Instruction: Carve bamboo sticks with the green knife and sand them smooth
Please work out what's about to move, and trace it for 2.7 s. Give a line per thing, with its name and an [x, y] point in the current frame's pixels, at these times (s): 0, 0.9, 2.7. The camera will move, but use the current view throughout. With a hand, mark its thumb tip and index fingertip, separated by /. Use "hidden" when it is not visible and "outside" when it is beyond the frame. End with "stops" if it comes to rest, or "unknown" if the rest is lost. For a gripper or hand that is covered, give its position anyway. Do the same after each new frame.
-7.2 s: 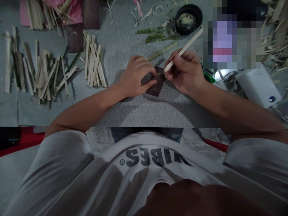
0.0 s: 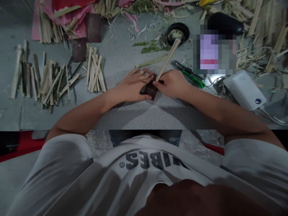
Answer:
flat bamboo stick with one green side: [163, 69] [158, 75] [157, 74]

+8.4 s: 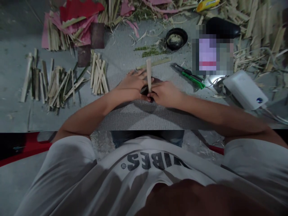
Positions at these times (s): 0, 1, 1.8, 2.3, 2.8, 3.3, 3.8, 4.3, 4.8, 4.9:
flat bamboo stick with one green side: [149, 76] [148, 78] [158, 53] [150, 76] [173, 60] [171, 69] [172, 72] [175, 74] [178, 87] [177, 89]
left hand: [148, 100]/[154, 83] [149, 100]/[155, 83] [149, 99]/[154, 83] [149, 99]/[155, 83] [151, 98]/[154, 83] [157, 95]/[152, 92] [156, 89]/[152, 90] [154, 88]/[152, 89] [151, 81]/[150, 85] [149, 81]/[150, 84]
right hand: [151, 90]/[151, 93] [151, 90]/[150, 93] [153, 84]/[153, 86] [150, 89]/[152, 91] [157, 72]/[163, 74] [158, 81]/[158, 86] [157, 76]/[157, 84] [154, 80]/[155, 85] [152, 84]/[155, 79] [155, 78]/[154, 80]

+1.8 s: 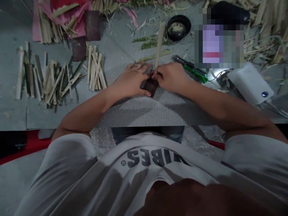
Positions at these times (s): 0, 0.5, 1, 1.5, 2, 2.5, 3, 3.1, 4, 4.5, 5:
flat bamboo stick with one green side: [159, 48] [150, 73] [175, 54] [172, 65] [173, 68] [177, 69] [179, 83] [178, 86] [170, 70] [171, 80] [172, 77]
left hand: [149, 96]/[154, 79] [149, 97]/[156, 79] [151, 95]/[155, 79] [158, 91]/[153, 89] [156, 86]/[153, 87] [154, 84]/[152, 85] [151, 78]/[150, 81] [150, 77]/[150, 81] [149, 94]/[152, 76] [150, 92]/[154, 72] [151, 89]/[152, 72]
right hand: [153, 81]/[154, 83] [150, 85]/[152, 88] [157, 68]/[164, 70] [158, 77]/[158, 83] [158, 72]/[157, 80] [155, 76]/[155, 81] [152, 80]/[156, 75] [156, 74]/[154, 76] [152, 82]/[154, 79] [157, 86]/[152, 88] [156, 83]/[153, 85]

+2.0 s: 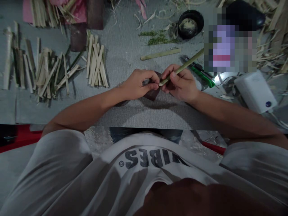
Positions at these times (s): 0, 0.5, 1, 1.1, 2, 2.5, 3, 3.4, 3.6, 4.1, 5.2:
flat bamboo stick with one green side: [182, 67] [186, 70] [186, 85] [185, 87] [178, 69] [176, 80] [177, 77] [177, 78] [180, 72] [178, 78] [177, 77]
left hand: [161, 86]/[157, 86] [159, 83]/[156, 84] [157, 76]/[154, 80] [156, 76]/[154, 79] [151, 93]/[156, 74] [153, 91]/[158, 70] [154, 88]/[157, 70] [152, 90]/[157, 71] [151, 91]/[156, 73] [155, 91]/[155, 72] [150, 92]/[157, 74]
right hand: [167, 71]/[163, 80] [162, 75]/[161, 81] [159, 79]/[162, 74] [163, 73]/[160, 75] [157, 81]/[159, 78] [161, 86]/[155, 86] [160, 82]/[156, 83] [158, 85]/[156, 87] [162, 79]/[160, 82] stops

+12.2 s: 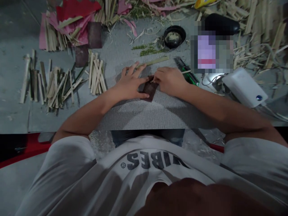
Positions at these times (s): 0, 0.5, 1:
flat bamboo stick with one green side: [171, 76] [167, 84] [173, 77]
right hand: [155, 84]/[152, 87] [153, 87]/[151, 90] [156, 80]/[155, 82]

